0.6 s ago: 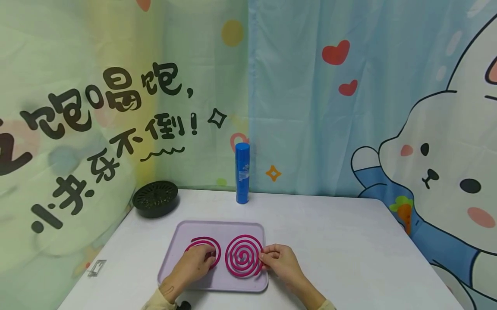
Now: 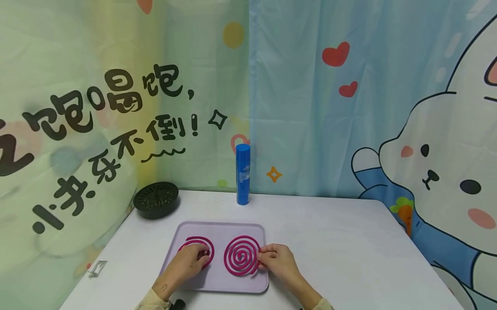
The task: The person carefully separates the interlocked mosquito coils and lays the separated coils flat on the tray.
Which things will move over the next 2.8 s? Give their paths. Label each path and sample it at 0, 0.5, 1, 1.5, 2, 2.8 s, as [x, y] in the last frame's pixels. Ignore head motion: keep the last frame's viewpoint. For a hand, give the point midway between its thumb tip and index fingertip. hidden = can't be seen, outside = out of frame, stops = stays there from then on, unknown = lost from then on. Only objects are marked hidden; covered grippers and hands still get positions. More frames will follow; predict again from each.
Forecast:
left hand: [217, 252] [215, 249] [232, 253] stops

